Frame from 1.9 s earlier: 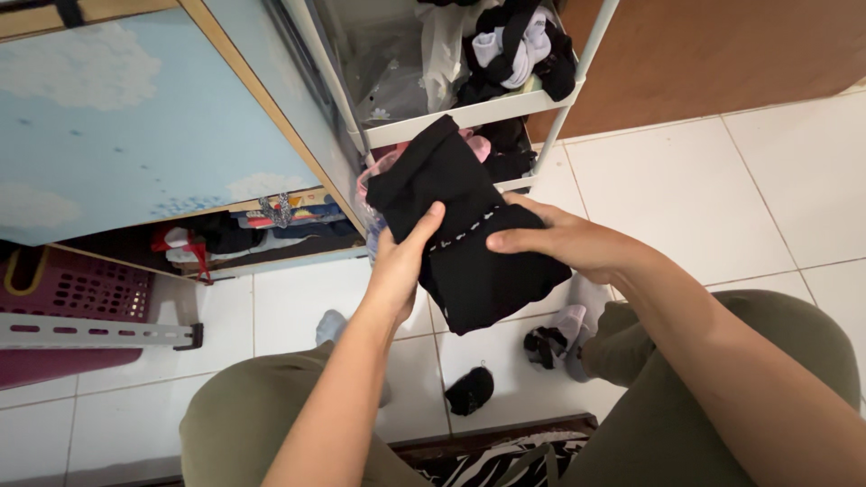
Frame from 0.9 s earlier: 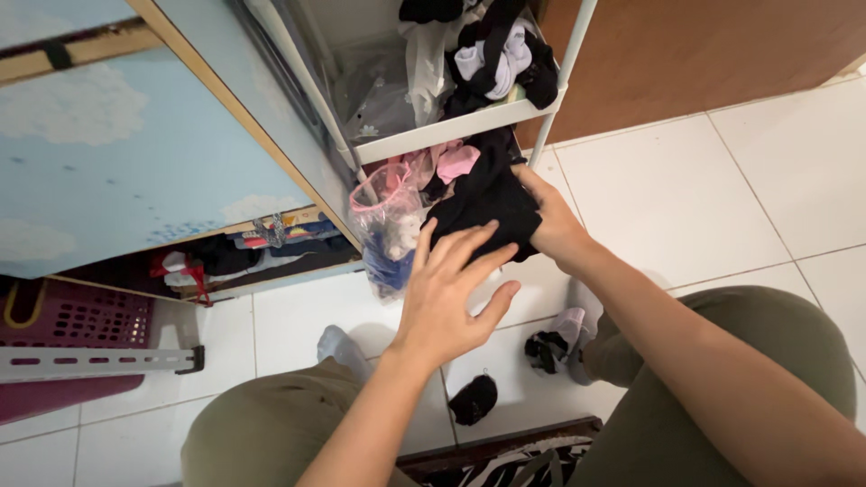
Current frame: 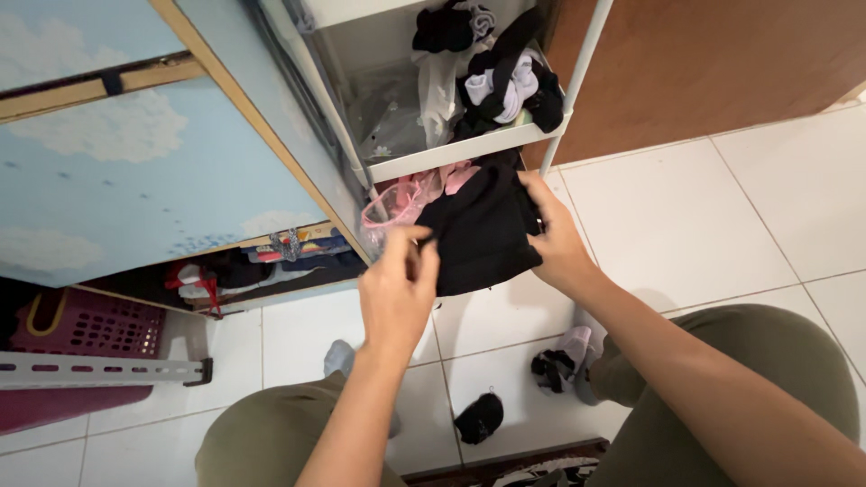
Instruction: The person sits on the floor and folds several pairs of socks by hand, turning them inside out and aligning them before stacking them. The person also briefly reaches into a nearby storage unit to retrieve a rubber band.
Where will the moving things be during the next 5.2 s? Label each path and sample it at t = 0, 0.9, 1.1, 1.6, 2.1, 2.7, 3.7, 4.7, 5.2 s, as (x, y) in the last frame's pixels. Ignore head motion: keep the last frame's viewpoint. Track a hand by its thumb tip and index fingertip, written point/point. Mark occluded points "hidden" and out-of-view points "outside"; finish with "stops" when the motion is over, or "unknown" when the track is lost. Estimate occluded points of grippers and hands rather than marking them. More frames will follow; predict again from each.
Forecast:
stack of black socks: (479, 233) (480, 230) (496, 167) (571, 73) (566, 61) (555, 93) (488, 200) (459, 199) (487, 148)
left hand: (432, 241)/(420, 237) (501, 232)/(442, 197) (528, 183)/(440, 130) (594, 20)/(493, 2) (582, 8)/(478, 4) (566, 53)/(469, 39) (466, 174)/(440, 164) (443, 200)/(416, 194) (476, 134)/(451, 109)
right hand: (495, 227)/(500, 182) (487, 228)/(508, 189) (527, 152)/(544, 130) outside outside outside outside outside outside

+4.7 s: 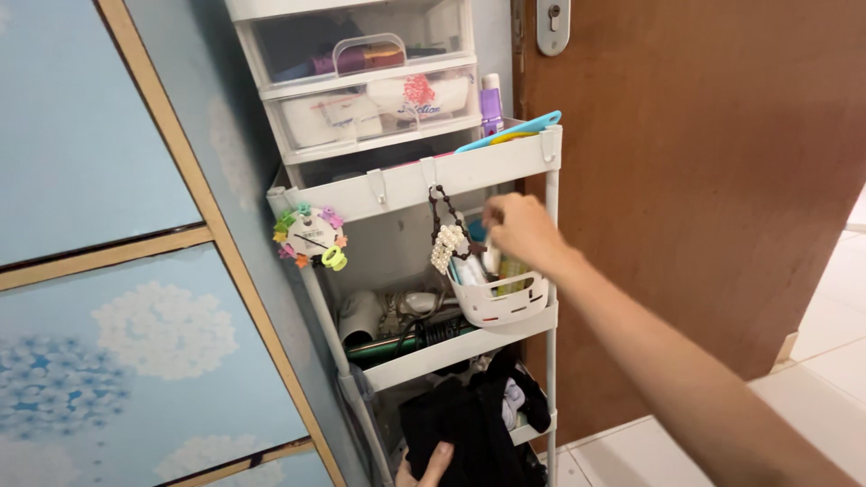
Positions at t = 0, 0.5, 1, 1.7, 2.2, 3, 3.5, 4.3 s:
stack of black socks: (460, 436) (458, 409) (456, 331) (401, 249) (399, 246) (401, 258) (414, 259) (443, 429)
blue and yellow combs: (511, 133) (486, 142) (407, 166) (424, 156) (424, 157) (424, 157) (424, 157) hidden
left hand: (446, 439)/(424, 435) (448, 405)/(434, 385) (469, 332)/(407, 279) (408, 244)/(346, 164) (406, 244)/(342, 159) (408, 255)/(343, 165) (422, 257)/(350, 167) (445, 439)/(408, 425)
right hand: (493, 214)/(488, 213) (513, 136)/(503, 129) (434, 150)/(417, 152) (476, 150)/(480, 157) (468, 174)/(470, 177) (484, 118)/(482, 133) (547, 83)/(548, 88) (476, 402)/(471, 392)

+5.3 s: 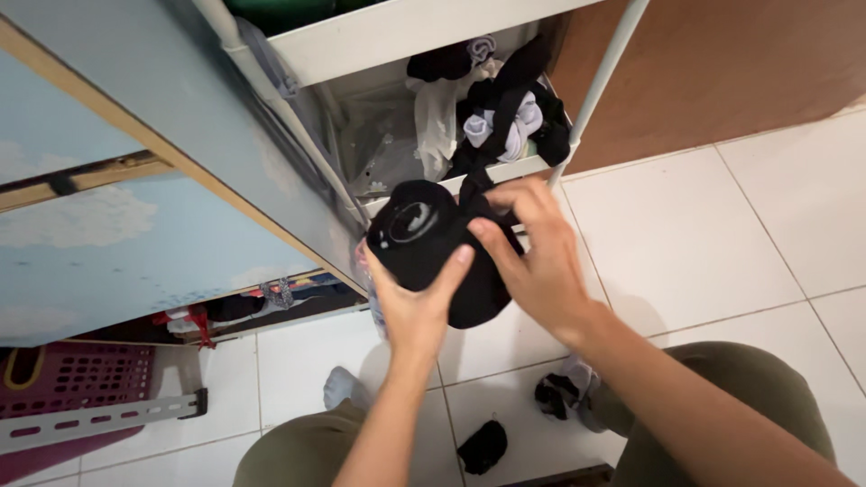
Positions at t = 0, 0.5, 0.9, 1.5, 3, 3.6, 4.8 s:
stack of black socks: (444, 250) (466, 277) (463, 291) (466, 287) (516, 304) (536, 336) (491, 305)
left hand: (463, 253)/(400, 217) (446, 286)/(425, 223) (424, 276)/(434, 230) (394, 236)/(402, 223) (497, 337)/(497, 248) (508, 360)/(518, 248) (453, 316)/(468, 257)
right hand: (475, 219)/(490, 202) (553, 202)/(532, 215) (522, 182)/(515, 206) (494, 196)/(457, 210) (546, 147)/(534, 166) (496, 198)/(504, 193) (508, 231)/(500, 220)

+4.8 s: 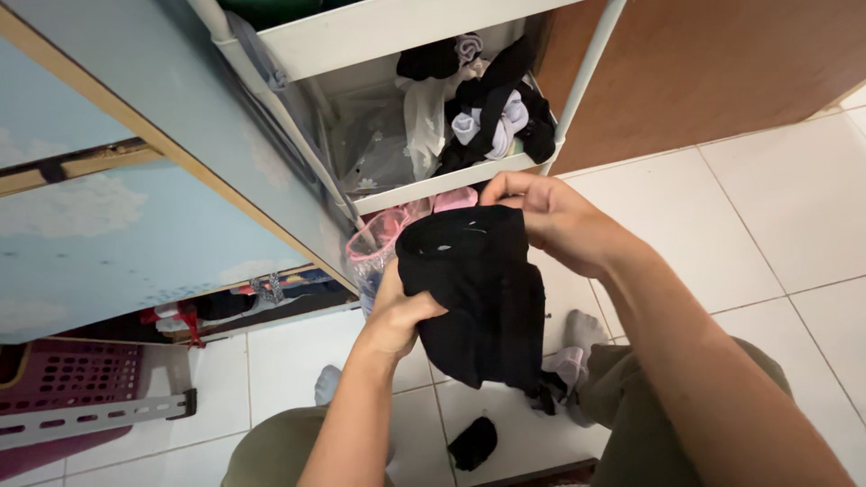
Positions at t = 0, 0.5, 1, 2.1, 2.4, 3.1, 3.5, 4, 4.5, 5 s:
stack of black socks: (476, 295) (462, 276) (428, 239) (485, 326) (484, 350) (477, 341) (487, 344) (491, 315) (497, 289) (472, 296)
thin rubber band: hidden hidden (470, 216) (480, 270) (485, 293) (469, 313) (477, 315) (486, 317) (476, 298) (466, 297)
left hand: (439, 306)/(454, 250) (428, 288)/(440, 243) (450, 247)/(387, 207) (498, 319)/(451, 236) (437, 290)/(459, 246) (447, 308)/(423, 331) (471, 328)/(441, 336) (475, 333)/(439, 344) (481, 317)/(443, 260) (467, 320)/(441, 266)
right hand: (492, 222)/(485, 213) (507, 240)/(495, 241) (463, 261)/(466, 157) (506, 338)/(447, 253) (513, 360)/(442, 272) (501, 353)/(442, 289) (489, 346)/(443, 285) (503, 312)/(470, 253) (511, 292)/(488, 226) (515, 232)/(482, 184)

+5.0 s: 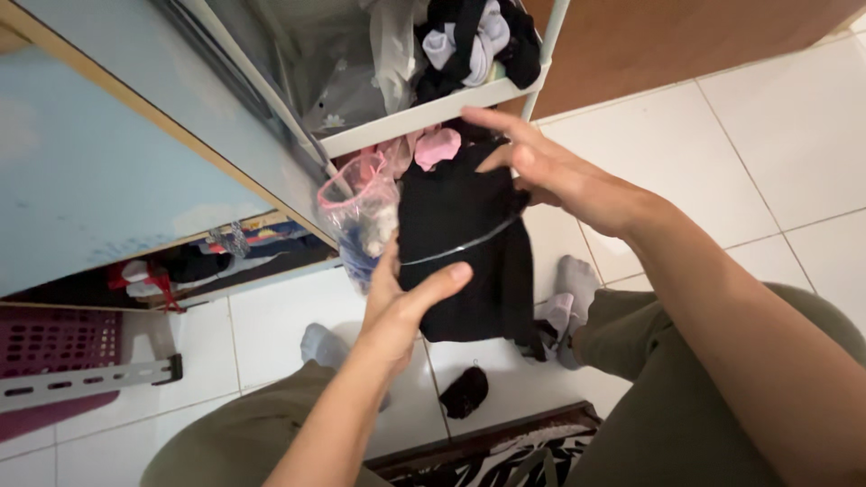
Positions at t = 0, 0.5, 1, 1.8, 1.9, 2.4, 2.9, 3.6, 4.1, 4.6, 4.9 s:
stack of black socks: (467, 246) (448, 235) (504, 207) (486, 227) (485, 262) (485, 316) (473, 321) (489, 202) (454, 201) (448, 283) (455, 296)
clear plastic bag with pink drawstring: (360, 216) (360, 216) (360, 216) (385, 225) (377, 224) (433, 235) (401, 279) (396, 277) (417, 293) (402, 264) (442, 254)
thin rubber band: (460, 248) (443, 233) (478, 215) (467, 256) hidden hidden hidden (463, 209) (447, 190) hidden hidden
left hand: (461, 271)/(432, 216) (450, 247)/(414, 214) (429, 220)/(386, 173) (376, 239)/(374, 230) (382, 240)/(387, 231) (411, 280)/(424, 263) (400, 270)/(348, 230) (408, 239)/(390, 247) (391, 234)/(399, 243) (411, 222)/(401, 230) (434, 235)/(425, 249)
right hand: (513, 165)/(475, 117) (492, 182)/(484, 123) (511, 231)/(501, 140) (485, 265)/(454, 148) (483, 295)/(435, 173) (481, 339)/(453, 261) (472, 338)/(452, 280) (511, 225)/(501, 140) (472, 220)/(489, 169) (474, 296)/(436, 244) (489, 297)/(428, 276)

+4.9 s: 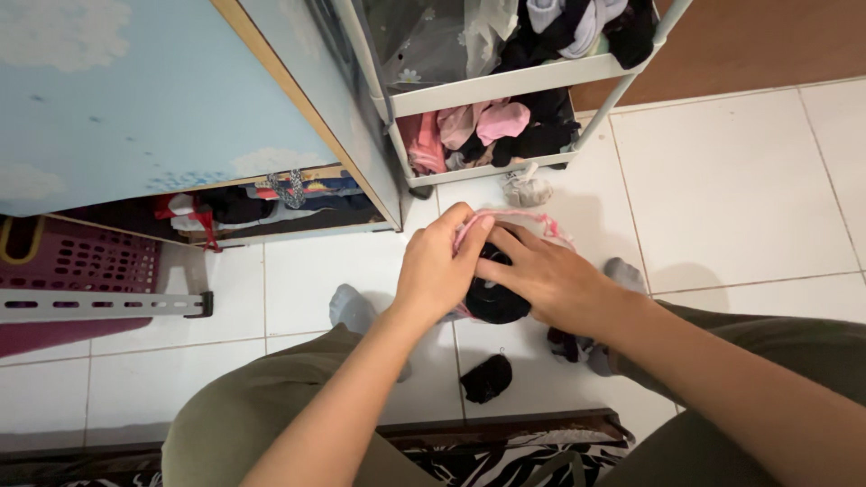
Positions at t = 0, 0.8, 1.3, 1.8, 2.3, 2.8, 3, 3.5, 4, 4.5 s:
stack of black socks: (497, 287) (479, 304) (466, 288) (461, 236) (463, 228) (476, 242) (467, 246) (455, 174) hidden hidden
clear plastic bag with pink drawstring: (507, 250) (500, 294) (470, 280) (466, 245) (474, 237) (482, 243) (444, 256) (457, 211) (457, 234) (432, 218)
left hand: (486, 218)/(471, 232) (485, 234)/(478, 239) (477, 232)/(474, 229) (436, 179)/(424, 179) (447, 180)/(439, 185) (477, 204)/(469, 213) (475, 200)/(464, 210) (404, 161)/(395, 147) (442, 222)/(431, 213) (445, 253)/(435, 225)
right hand: (533, 292)/(470, 261) (507, 329)/(461, 258) (482, 327)/(449, 278) (513, 274)/(504, 259) (518, 254)/(512, 258) (506, 271)/(474, 249) (481, 291)/(474, 258) (481, 196)/(468, 194) unknown

